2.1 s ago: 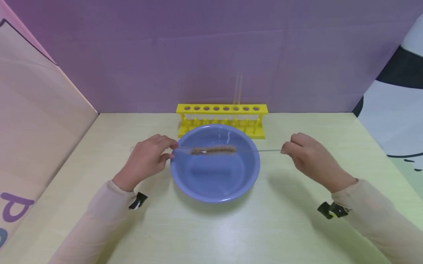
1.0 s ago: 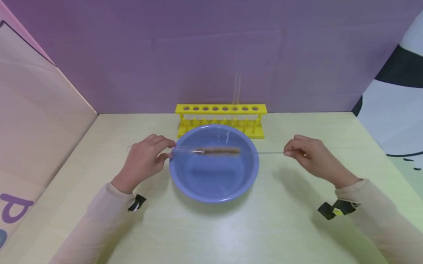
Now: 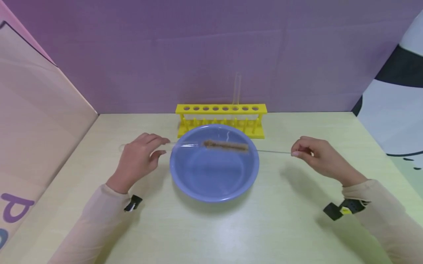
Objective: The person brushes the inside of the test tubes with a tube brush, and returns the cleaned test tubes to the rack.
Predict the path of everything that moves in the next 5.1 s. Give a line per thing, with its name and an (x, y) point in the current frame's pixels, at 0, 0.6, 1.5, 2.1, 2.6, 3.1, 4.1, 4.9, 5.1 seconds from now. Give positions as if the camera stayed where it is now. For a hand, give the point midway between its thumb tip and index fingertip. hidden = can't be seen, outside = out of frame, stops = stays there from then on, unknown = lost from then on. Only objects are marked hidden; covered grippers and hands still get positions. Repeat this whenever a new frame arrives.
clear glass test tube: (159, 147) (162, 147) (163, 147) (163, 148) (163, 148) (163, 148) (166, 152) (170, 155) (170, 155)
wire-handled tube brush: (250, 149) (249, 150) (248, 152) (245, 152) (241, 150) (235, 149) (229, 151) (227, 153) (225, 153)
left hand: (167, 147) (170, 147) (173, 148) (172, 149) (172, 148) (173, 148) (175, 153) (179, 156) (179, 156)
right hand: (293, 155) (293, 156) (291, 156) (289, 156) (284, 153) (280, 155) (276, 153) (272, 153) (269, 154)

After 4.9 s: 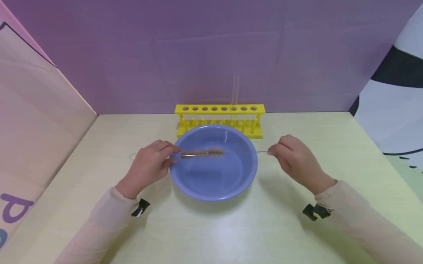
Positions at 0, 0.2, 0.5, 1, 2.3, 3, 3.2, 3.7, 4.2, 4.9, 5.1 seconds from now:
clear glass test tube: (169, 155) (169, 155) (170, 155) (172, 154) (174, 154) (178, 153) (178, 153) (180, 154) (183, 155) stops
wire-handled tube brush: (225, 153) (224, 152) (223, 154) (220, 157) (214, 157) (211, 154) (210, 154) (206, 154) (203, 155) (199, 155) (198, 155)
left hand: (178, 156) (179, 156) (180, 156) (180, 155) (182, 155) (186, 154) (187, 154) (190, 155) (193, 155) (196, 156) (196, 156)
right hand: (270, 152) (267, 153) (267, 156) (264, 160) (256, 160) (255, 155) (256, 154) (251, 154) (246, 158) stops

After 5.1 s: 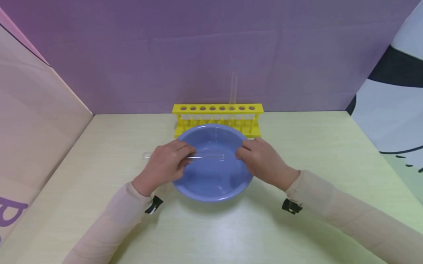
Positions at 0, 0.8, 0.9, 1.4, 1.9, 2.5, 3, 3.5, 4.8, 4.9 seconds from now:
wire-handled tube brush: (196, 155) (193, 157) (192, 157) (193, 158) (193, 157) (195, 156) (202, 155) (208, 156) (221, 158) (222, 158)
right hand: (241, 156) (235, 164) (235, 164) (236, 169) (237, 166) (240, 161) (249, 156) (258, 155) (266, 165) (267, 166)

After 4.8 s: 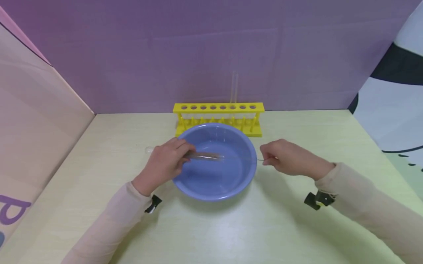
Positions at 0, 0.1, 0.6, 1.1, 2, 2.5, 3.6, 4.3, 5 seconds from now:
clear glass test tube: (184, 153) (184, 153) (182, 154) (179, 155) (174, 153) (170, 151) (166, 149) (164, 143) (171, 138)
wire-handled tube brush: (221, 157) (223, 158) (227, 158) (232, 157) (239, 150) (240, 151) (250, 150) (242, 157) (237, 151)
left hand: (193, 156) (192, 156) (189, 155) (188, 156) (183, 154) (179, 153) (171, 150) (170, 143) (178, 139)
right hand: (267, 164) (268, 165) (273, 165) (277, 161) (285, 152) (286, 155) (296, 152) (283, 152) (274, 143)

